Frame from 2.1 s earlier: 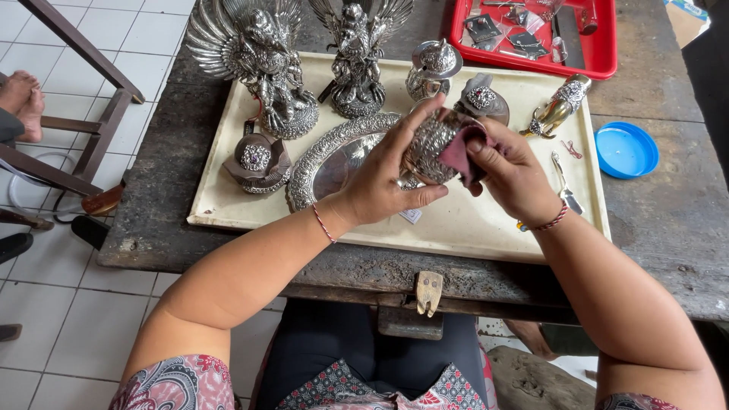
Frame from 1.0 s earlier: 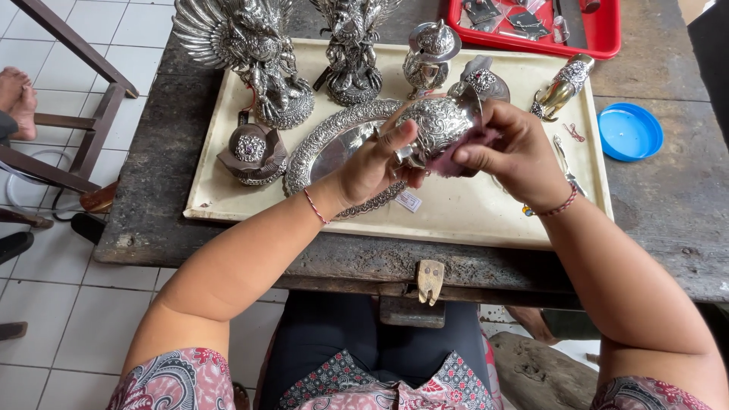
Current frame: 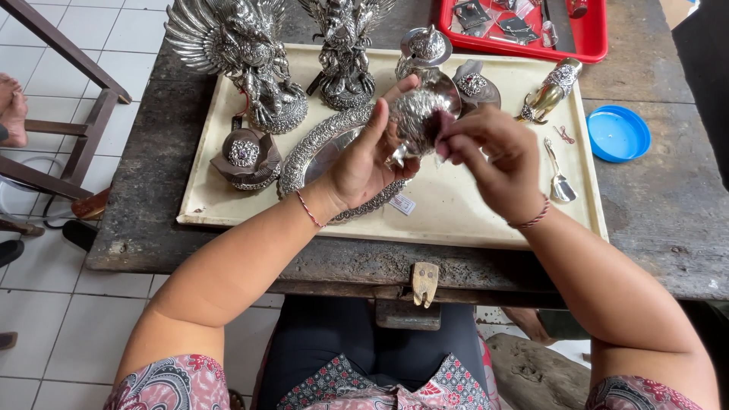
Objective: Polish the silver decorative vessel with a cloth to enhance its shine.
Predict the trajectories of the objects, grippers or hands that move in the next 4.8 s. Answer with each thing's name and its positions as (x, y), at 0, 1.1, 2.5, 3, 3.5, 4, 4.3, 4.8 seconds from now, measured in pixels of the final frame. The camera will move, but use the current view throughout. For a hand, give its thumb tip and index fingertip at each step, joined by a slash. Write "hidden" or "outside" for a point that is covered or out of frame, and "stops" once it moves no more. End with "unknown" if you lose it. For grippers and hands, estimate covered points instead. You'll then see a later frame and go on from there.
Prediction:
embossed silver footed jug: (420, 116) (423, 124) (423, 124) (431, 131) (431, 138) (433, 131) stops
maroon polishing cloth: (445, 132) (433, 155) (446, 134) (418, 162) (451, 128) (410, 172) (423, 157) (411, 170)
left hand: (384, 106)/(415, 82) (409, 139)/(417, 86) (407, 133)/(417, 86) (446, 184)/(430, 88) (440, 179)/(430, 83) (432, 175)/(433, 91) (432, 175)/(434, 89) (423, 172)/(432, 92)
right hand: (452, 135)/(443, 137) (427, 154)/(435, 155) (443, 132)/(447, 133) (424, 158)/(423, 152) (450, 127)/(452, 127) (422, 159)/(416, 159) (432, 143)/(424, 147) (422, 157)/(419, 154)

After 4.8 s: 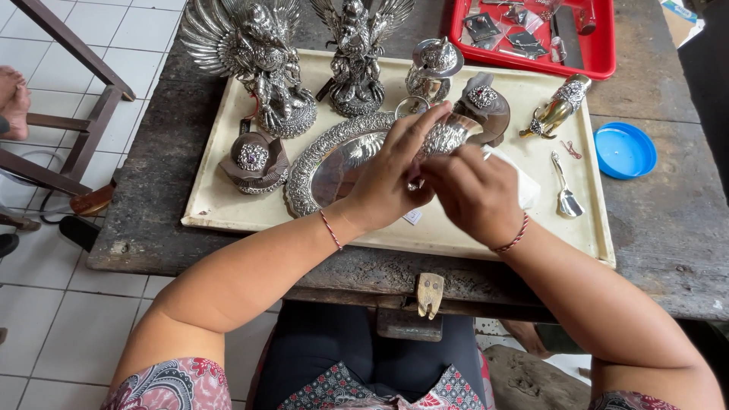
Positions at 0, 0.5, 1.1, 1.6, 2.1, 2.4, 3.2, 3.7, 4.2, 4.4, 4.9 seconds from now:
embossed silver footed jug: (443, 141) (442, 154) (439, 149) (445, 143) (445, 147) (445, 142) (440, 156) (439, 142) (436, 145) (434, 136) (430, 130)
maroon polishing cloth: (417, 180) (460, 130) (447, 153) (430, 171) (445, 151) (436, 162) (454, 135) (419, 171) (457, 139) (435, 162) (445, 153)
left hand: (428, 183)/(441, 105) (437, 187)/(449, 105) (436, 189)/(444, 106) (437, 188)/(441, 105) (437, 188)/(445, 105) (432, 186)/(440, 105) (442, 192)/(444, 101) (440, 189)/(433, 99) (444, 187)/(437, 96) (444, 188)/(432, 96) (439, 182)/(424, 86)
right hand: (429, 168)/(426, 165) (466, 130)/(464, 131) (449, 150)/(448, 146) (436, 164)/(428, 168) (453, 147)/(451, 148) (439, 154)/(434, 156) (458, 137)/(459, 136) (431, 167)/(425, 166) (459, 140)/(462, 138) (444, 151)/(436, 159) (452, 146)/(446, 155)

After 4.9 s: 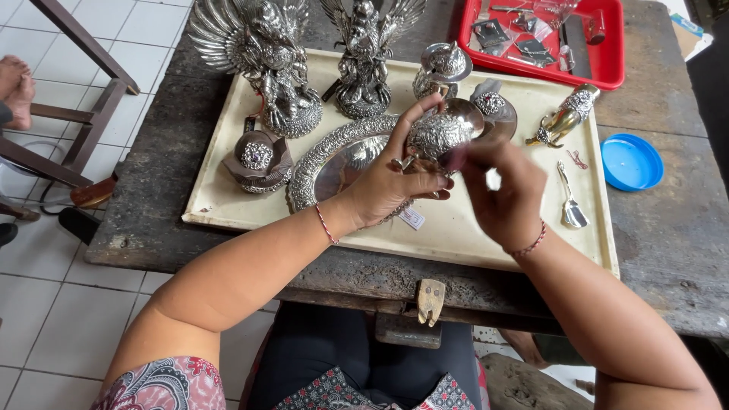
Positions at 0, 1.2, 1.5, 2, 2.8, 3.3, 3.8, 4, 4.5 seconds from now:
embossed silver footed jug: (441, 134) (447, 131) (444, 130) (445, 135) (447, 135) (440, 148) (440, 149) (436, 145) (439, 152)
maroon polishing cloth: (454, 158) (447, 168) (443, 169) (467, 142) (445, 166) (450, 162) (442, 165) (436, 166) (464, 147)
left hand: (448, 187)/(436, 91) (419, 134)/(432, 102) (416, 128)/(429, 99) (421, 133)/(431, 97) (425, 138)/(434, 103) (420, 135)/(431, 113) (419, 128)/(431, 114) (414, 129)/(424, 115) (421, 133)/(432, 112)
right hand: (462, 151)/(455, 160) (453, 157)/(446, 158) (455, 161)/(445, 169) (472, 139)/(464, 145) (453, 160)/(447, 165) (461, 159)/(454, 162) (454, 159)/(445, 160) (447, 161)/(436, 164) (470, 145)/(461, 149)

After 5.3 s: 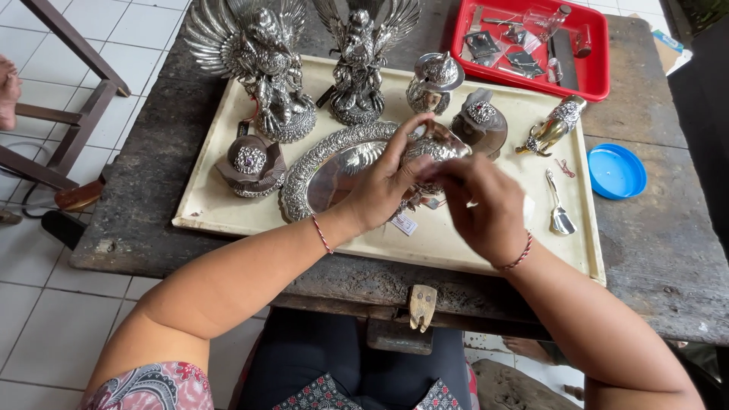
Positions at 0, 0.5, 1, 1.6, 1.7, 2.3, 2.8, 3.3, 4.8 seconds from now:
embossed silver footed jug: (433, 154) (431, 152) (433, 159) (438, 169) (436, 166) (433, 162) (434, 155) (431, 163) (430, 161)
maroon polishing cloth: (429, 173) (428, 185) (449, 174) (461, 162) (467, 161) (462, 166) (437, 183) (421, 201) (430, 189)
left hand: (430, 156)/(439, 110) (422, 150)/(427, 114) (422, 147)/(443, 116) (437, 167)/(446, 112) (427, 154)/(439, 107) (409, 149)/(432, 111) (413, 139)/(433, 114) (413, 145)/(429, 133) (422, 153)/(433, 137)
right hand: (441, 173)/(434, 172) (443, 178)/(432, 181) (465, 165)/(455, 166) (470, 158)/(466, 157) (469, 157)/(469, 156) (466, 161)/(459, 160) (438, 184)/(431, 184) (431, 194)/(422, 194) (441, 184)/(435, 185)

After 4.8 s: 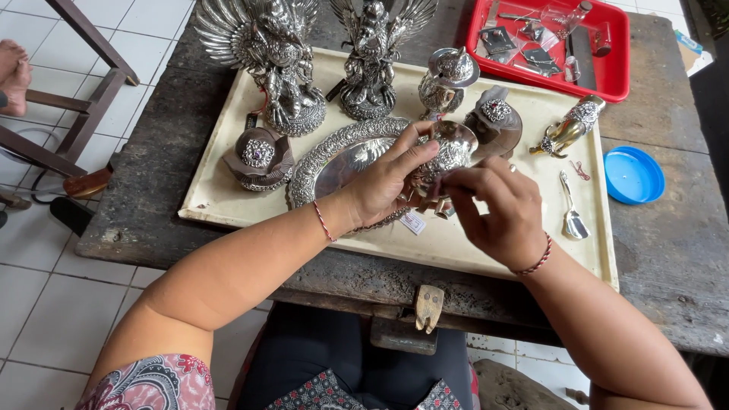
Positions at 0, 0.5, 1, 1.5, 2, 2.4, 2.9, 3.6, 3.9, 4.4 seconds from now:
embossed silver footed jug: (441, 157) (437, 158) (426, 148) (442, 168) (439, 168) (439, 175) (450, 182) (418, 119) (429, 127) (439, 159)
maroon polishing cloth: (440, 186) (480, 159) (470, 152) (477, 128) (479, 134) (519, 130) (486, 135) (485, 153) (471, 164) (481, 188)
left hand: (433, 148)/(444, 133) (433, 162)/(429, 132) (439, 188)/(408, 148) (466, 208)/(471, 149) (461, 207)/(458, 143) (465, 213)/(459, 152) (475, 206)/(480, 155) (431, 150)/(400, 80) (439, 162)/(412, 87) (418, 151)/(435, 115)
right hand: (451, 181)/(445, 181) (480, 154)/(477, 153) (455, 173)/(446, 166) (476, 154)/(465, 159) (478, 150)/(472, 147) (518, 128)/(513, 131) (476, 144)/(470, 157) (478, 159)/(489, 148) (460, 164)/(457, 162) (481, 186)/(495, 182)

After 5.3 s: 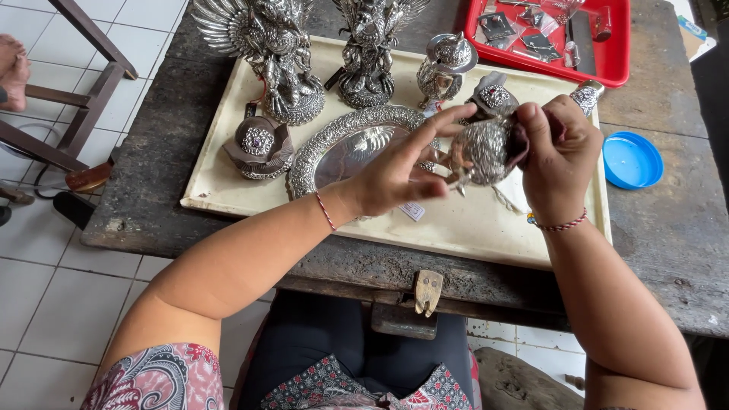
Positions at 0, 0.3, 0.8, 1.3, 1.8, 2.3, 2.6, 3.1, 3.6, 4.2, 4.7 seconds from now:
embossed silver footed jug: (485, 151) (466, 138) (455, 131) (454, 132) (454, 130) (456, 128) (455, 129) (458, 131) (459, 138) (464, 145) (465, 144)
maroon polishing cloth: (518, 145) (495, 144) (491, 136) (489, 132) (471, 147) (479, 144) (484, 142) (478, 148) (485, 142) (497, 135) (487, 144)
left hand: (441, 192)/(470, 114) (459, 175)/(445, 106) (459, 172)/(440, 95) (458, 170)/(445, 95) (459, 174)/(449, 99) (460, 169)/(449, 97) (463, 168)/(451, 99) (466, 170)/(453, 101) (469, 180)/(460, 104) (470, 185)/(466, 109) (468, 181)/(469, 109)
right hand: (528, 102)/(526, 137) (499, 107)/(499, 143) (485, 139)/(494, 109) (494, 118)/(489, 117) (472, 135)/(471, 138) (487, 131)/(489, 137) (492, 128)/(495, 131) (486, 135)/(488, 143) (501, 131)/(497, 134) (501, 118)/(512, 130) (495, 128)/(502, 135)

